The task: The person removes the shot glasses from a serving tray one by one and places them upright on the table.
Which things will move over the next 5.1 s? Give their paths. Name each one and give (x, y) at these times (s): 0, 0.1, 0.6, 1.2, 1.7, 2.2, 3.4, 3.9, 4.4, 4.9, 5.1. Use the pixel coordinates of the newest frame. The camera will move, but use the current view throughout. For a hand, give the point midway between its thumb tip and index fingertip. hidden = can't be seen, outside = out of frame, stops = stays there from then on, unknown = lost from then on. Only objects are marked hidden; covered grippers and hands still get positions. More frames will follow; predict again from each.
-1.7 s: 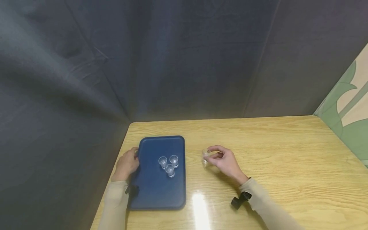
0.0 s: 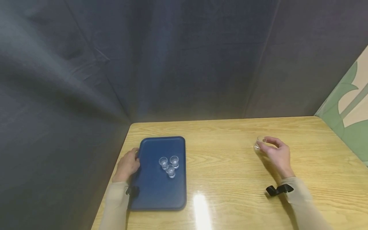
clear shot glass: (259, 144) (261, 144) (267, 144) stops
right hand: (264, 141) (266, 141) (272, 141) (273, 141) (274, 138) (256, 140) (205, 164) (190, 168) (181, 164) (179, 163) (178, 163)

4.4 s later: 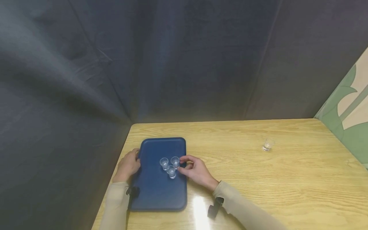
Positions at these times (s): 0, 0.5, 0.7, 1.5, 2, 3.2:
clear shot glass: (175, 162) (175, 162) (175, 162) (176, 161) (179, 161) (202, 150)
right hand: (182, 165) (180, 164) (179, 163) (179, 162) (182, 160) (205, 149)

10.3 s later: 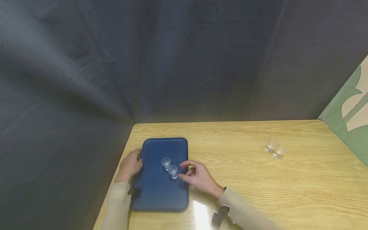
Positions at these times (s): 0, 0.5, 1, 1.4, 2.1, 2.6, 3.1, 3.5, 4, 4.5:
clear shot glass: (173, 172) (173, 171) (173, 171) (173, 171) (173, 171) (173, 171) (174, 170) (178, 168) (184, 166) (191, 165)
right hand: (183, 172) (178, 172) (176, 172) (176, 173) (176, 173) (176, 172) (177, 171) (180, 168) (186, 166) (194, 165)

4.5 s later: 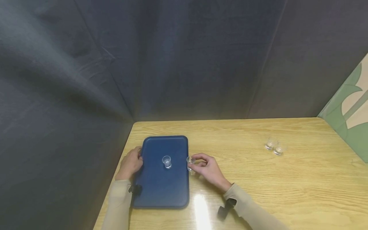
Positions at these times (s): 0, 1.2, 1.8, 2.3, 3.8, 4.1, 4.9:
clear shot glass: (191, 163) (215, 158) (231, 152) (244, 147) (263, 144) (263, 144) hidden
right hand: (194, 163) (219, 157) (235, 151) (249, 145) (269, 140) (270, 140) (254, 143)

